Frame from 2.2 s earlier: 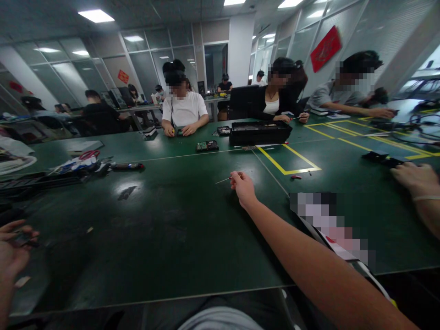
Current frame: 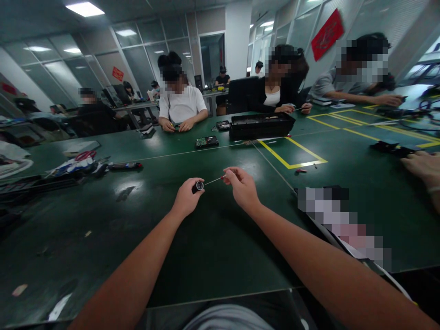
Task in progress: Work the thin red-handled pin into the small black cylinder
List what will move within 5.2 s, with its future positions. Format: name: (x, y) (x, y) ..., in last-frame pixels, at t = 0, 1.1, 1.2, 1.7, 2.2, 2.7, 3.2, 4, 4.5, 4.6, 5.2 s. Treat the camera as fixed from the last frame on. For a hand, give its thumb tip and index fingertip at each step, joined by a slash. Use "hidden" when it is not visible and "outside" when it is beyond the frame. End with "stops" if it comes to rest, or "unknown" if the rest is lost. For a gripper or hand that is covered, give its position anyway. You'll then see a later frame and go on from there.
right hand: (227, 170)/(223, 173) (217, 181)/(218, 182) (217, 182)/(216, 182) (218, 183)/(214, 178) (218, 183)/(214, 177) (219, 181)/(216, 175) (221, 178)/(217, 180) (219, 178)/(221, 177) (229, 168)/(228, 174) (228, 169)/(227, 174) (221, 176)/(221, 180)

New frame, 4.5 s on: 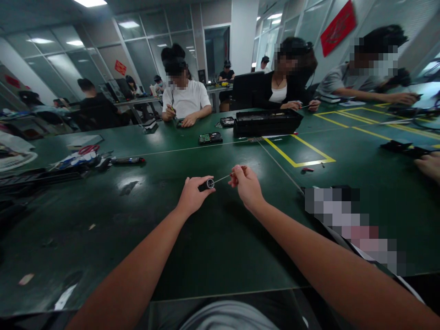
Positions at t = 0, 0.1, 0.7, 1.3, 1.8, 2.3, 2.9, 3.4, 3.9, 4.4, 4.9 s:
right hand: (235, 165)/(233, 171) (234, 166)/(232, 171) (226, 173)/(226, 177) (229, 172)/(225, 172) (229, 175)/(226, 171) (226, 174)/(225, 173) (231, 169)/(230, 172) (237, 166)/(235, 170) (229, 171)/(229, 174) (227, 173)/(224, 169) (228, 171)/(228, 168)

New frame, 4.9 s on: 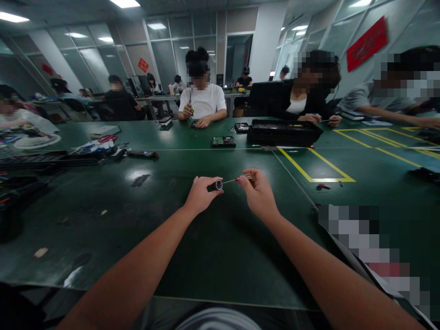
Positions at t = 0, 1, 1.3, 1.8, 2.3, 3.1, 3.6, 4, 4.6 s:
thin red-handled pin tool: (237, 180) (239, 181) (238, 182) (237, 185) (237, 185) (248, 174) (252, 172) (250, 174) (249, 174)
small black cylinder with silver rim: (216, 186) (218, 187) (216, 186) (216, 186) (216, 186) (217, 185) (242, 204) (245, 204) (223, 190)
left hand: (223, 191)/(224, 180) (224, 192)/(224, 180) (222, 191)/(222, 179) (221, 191)/(222, 180) (221, 192)/(222, 180) (224, 190)/(224, 183) (246, 209)/(247, 197) (248, 212)/(250, 206) (231, 195)/(232, 192)
right hand: (243, 176)/(242, 173) (241, 176)/(242, 180) (241, 176)/(238, 182) (242, 176)/(235, 182) (241, 177)/(240, 176) (255, 170)/(252, 171) (258, 169)/(255, 170) (256, 170)/(252, 171) (255, 171)/(252, 172)

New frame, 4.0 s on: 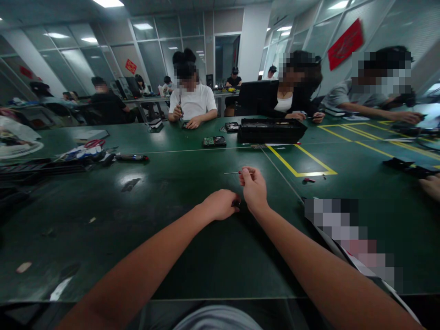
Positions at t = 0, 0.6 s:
small black cylinder with silver rim: (236, 203) (213, 190)
left hand: (239, 210)/(241, 204) (221, 194)/(223, 191)

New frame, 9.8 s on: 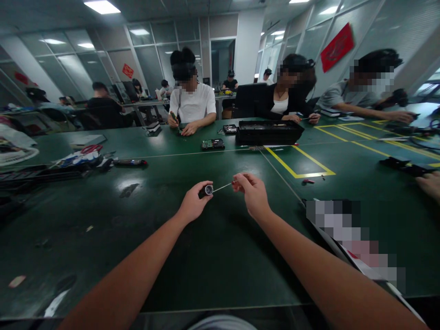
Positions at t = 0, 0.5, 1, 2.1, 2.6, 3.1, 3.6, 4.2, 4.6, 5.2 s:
thin red-handled pin tool: (231, 183) (228, 185) (230, 186) (226, 188) (222, 188) (225, 188) (227, 188) (230, 183) stops
right hand: (236, 175)/(233, 179) (230, 178)/(234, 189) (234, 173)/(239, 194) (223, 182)/(234, 198) (221, 187)/(221, 187) (228, 182)/(222, 177) (229, 181)/(224, 177) (237, 173)/(234, 179) stops

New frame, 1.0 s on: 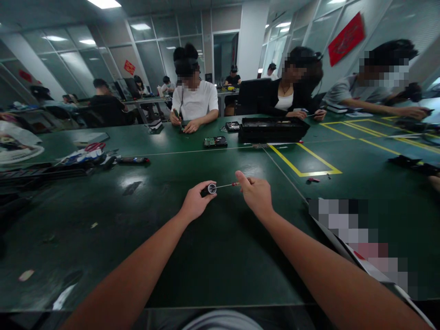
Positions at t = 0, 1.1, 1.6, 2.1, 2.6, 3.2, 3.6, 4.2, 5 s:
right hand: (237, 171)/(241, 192) (225, 180)/(236, 196) (224, 185)/(224, 185) (230, 180)/(225, 175) (231, 179)/(226, 175) (240, 171)/(237, 177) (239, 172)/(237, 175) (238, 172)/(235, 178) (237, 175)/(229, 178)

